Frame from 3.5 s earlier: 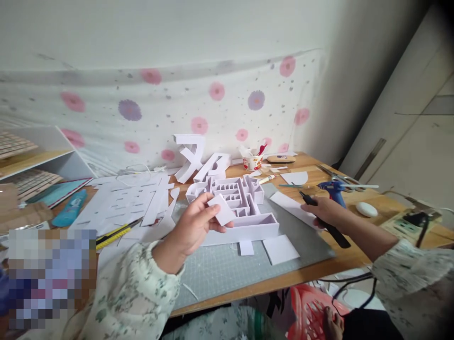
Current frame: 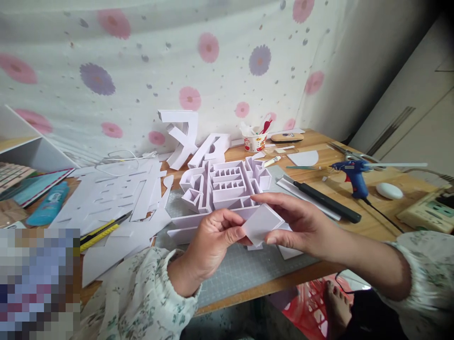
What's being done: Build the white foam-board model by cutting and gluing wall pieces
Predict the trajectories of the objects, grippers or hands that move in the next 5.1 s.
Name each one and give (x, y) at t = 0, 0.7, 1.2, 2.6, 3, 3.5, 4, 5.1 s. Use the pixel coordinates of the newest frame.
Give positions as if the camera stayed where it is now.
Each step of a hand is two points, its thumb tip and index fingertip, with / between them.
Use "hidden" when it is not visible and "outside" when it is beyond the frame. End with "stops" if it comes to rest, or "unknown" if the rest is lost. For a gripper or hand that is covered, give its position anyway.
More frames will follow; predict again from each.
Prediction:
black utility knife: (325, 200) (325, 200) (325, 200) (325, 200) (325, 200) (318, 195) (315, 192) (288, 224)
small white foam-board rectangle: (262, 224) (263, 232) (262, 231) (257, 234) (257, 234) (247, 227) (240, 219) (243, 228)
small white foam-board rectangle: hidden hidden hidden hidden hidden (253, 226) (246, 217) (249, 227)
left hand: (247, 231)/(242, 226) (247, 236)/(241, 233) (248, 238)/(242, 233) (255, 235)/(252, 236) (255, 236)/(251, 240) (250, 229)/(250, 223) (242, 223)/(244, 219) (241, 231)/(247, 232)
right hand: (266, 242)/(251, 202) (272, 251)/(255, 215) (272, 245)/(251, 212) (264, 241)/(259, 225) (261, 235)/(257, 223) (287, 194)/(283, 186) (307, 194)/(308, 188) (292, 226)/(271, 220)

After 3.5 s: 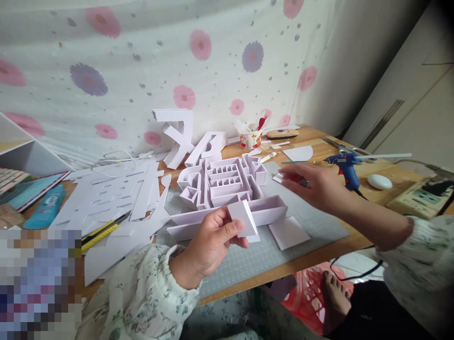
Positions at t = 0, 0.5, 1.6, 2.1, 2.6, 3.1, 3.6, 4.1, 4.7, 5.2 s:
black utility knife: (313, 188) (309, 186) (282, 216) (272, 224) (268, 222) (273, 239) (268, 219) (273, 232) (273, 259) (294, 225)
small white foam-board rectangle: (243, 221) (236, 213) (238, 221) (239, 227) (239, 226) (235, 221) (238, 228) (238, 225) (232, 219) (238, 223)
small white foam-board rectangle: (248, 219) (241, 211) (244, 220) (245, 227) (245, 226) (240, 219) (243, 228) (243, 224) (237, 218) (243, 222)
left hand: (246, 222)/(246, 217) (238, 216)/(240, 213) (237, 224)/(243, 225) (237, 230)/(244, 230) (237, 231)/(243, 232) (234, 224)/(237, 230) (235, 230)/(243, 231) (235, 229)/(241, 230) (232, 224)/(237, 232) (235, 227)/(243, 228)
right hand: (281, 188)/(278, 181) (302, 188)/(303, 182) (284, 217)/(266, 213) (273, 224)/(267, 225) (271, 222)/(266, 225) (271, 241)/(264, 240) (271, 219)/(266, 223) (276, 234)/(269, 235) (276, 254)/(270, 252) (278, 229)/(278, 222)

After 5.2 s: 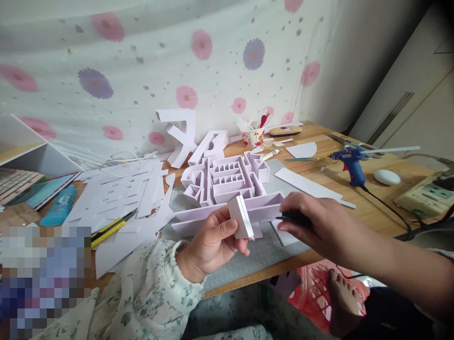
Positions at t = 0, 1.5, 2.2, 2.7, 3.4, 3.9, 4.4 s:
black utility knife: (297, 219) (276, 239) (276, 233) (278, 229) (298, 200) (294, 218) (292, 219)
small white foam-board rectangle: (240, 217) (250, 232) (252, 240) (254, 249) (258, 242) stops
small white foam-board rectangle: (245, 216) (256, 231) (258, 239) (262, 249) (269, 243) hidden hidden
left hand: (237, 221)/(246, 222) (250, 238)/(254, 245) (249, 242)/(255, 248) (251, 249)/(256, 250) (261, 247)/(264, 242) (260, 249)/(261, 241) (256, 250)/(254, 239)
right hand: (280, 224)/(280, 217) (277, 219)/(273, 227) (279, 215)/(276, 223) (279, 212)/(275, 220) (283, 205)/(280, 208) (266, 234)/(274, 233) (267, 232)/(273, 231)

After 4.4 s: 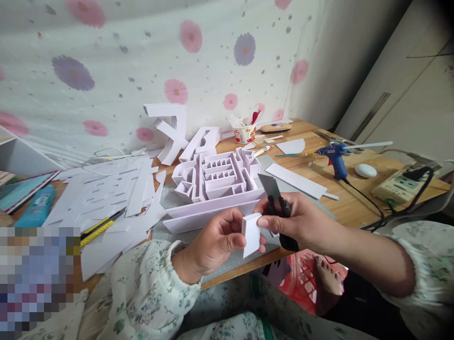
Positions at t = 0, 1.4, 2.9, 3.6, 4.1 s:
black utility knife: (279, 210) (273, 205) (258, 221) (264, 213) (263, 216)
small white foam-board rectangle: (251, 234) (243, 214) (237, 220) (242, 219) (243, 220)
left hand: (247, 241)/(245, 232) (238, 211)/(243, 210) (244, 227)/(244, 220) (240, 223)/(244, 218) (238, 223)/(244, 219)
right hand: (256, 223)/(262, 223) (260, 214)/(261, 214) (260, 226)/(248, 212) (263, 220)/(252, 218) (264, 221)/(252, 222)

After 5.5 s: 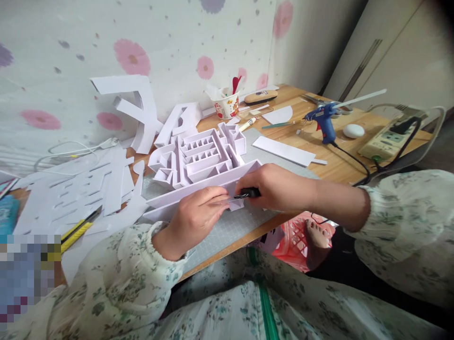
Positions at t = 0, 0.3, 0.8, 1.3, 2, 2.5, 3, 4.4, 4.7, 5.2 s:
black utility knife: (248, 193) (248, 193) (247, 193) (247, 194) (249, 203) (250, 206) (255, 208) (290, 162) (299, 161) (292, 174)
small white foam-board rectangle: (231, 199) (230, 199) (230, 199) (230, 200) (224, 196) (222, 192) (222, 200) (236, 196) (252, 181) (264, 193)
small white foam-board rectangle: hidden hidden hidden hidden (238, 191) (238, 191) (239, 193) (270, 177) stops
left hand: (225, 204)/(231, 203) (223, 204)/(230, 203) (224, 203)/(231, 204) (226, 205)/(231, 204) (221, 204)/(231, 203) (221, 202)/(230, 199) (224, 214)/(231, 215) (226, 196)/(217, 188) (244, 181)/(232, 180) (266, 212)/(265, 187)
right hand: (251, 198)/(236, 199) (252, 198)/(236, 199) (251, 199)/(235, 198) (250, 200)/(233, 199) (249, 206)/(235, 203) (249, 205)/(235, 202) (251, 205)/(243, 205) (277, 167)/(272, 166) (273, 165)/(275, 170) (276, 185)/(275, 188)

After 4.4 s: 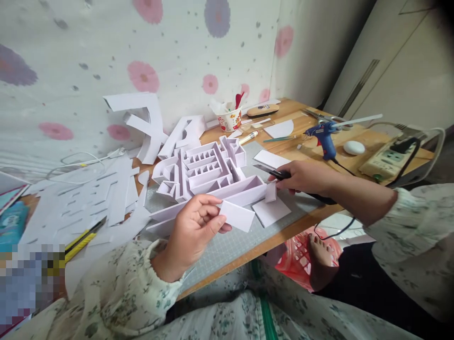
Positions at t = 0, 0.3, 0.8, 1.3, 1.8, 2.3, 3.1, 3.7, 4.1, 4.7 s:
black utility knife: (291, 179) (300, 184) (293, 197) (286, 220) (286, 213) (286, 220) (299, 192) (303, 206) (292, 198) (304, 201)
small white foam-board rectangle: (237, 215) (253, 202) (265, 216) (264, 222) (265, 226) (268, 233) (268, 233) (263, 219) (249, 213) (228, 214)
left hand: (227, 216)/(219, 206) (245, 202)/(234, 199) (266, 240)/(265, 209) (280, 258)/(266, 206) (280, 264)/(262, 207) (281, 271)/(264, 211) (285, 280)/(268, 213) (270, 241)/(266, 209) (246, 212)/(248, 198) (235, 215)/(228, 211)
right hand: (279, 183)/(273, 182) (274, 187)/(275, 190) (276, 207)/(276, 209) (287, 221)/(286, 218) (288, 215)/(288, 214) (287, 216)/(285, 216) (296, 197)/(296, 197) (282, 211)/(275, 207) (274, 208)/(266, 203) (287, 211)/(281, 210)

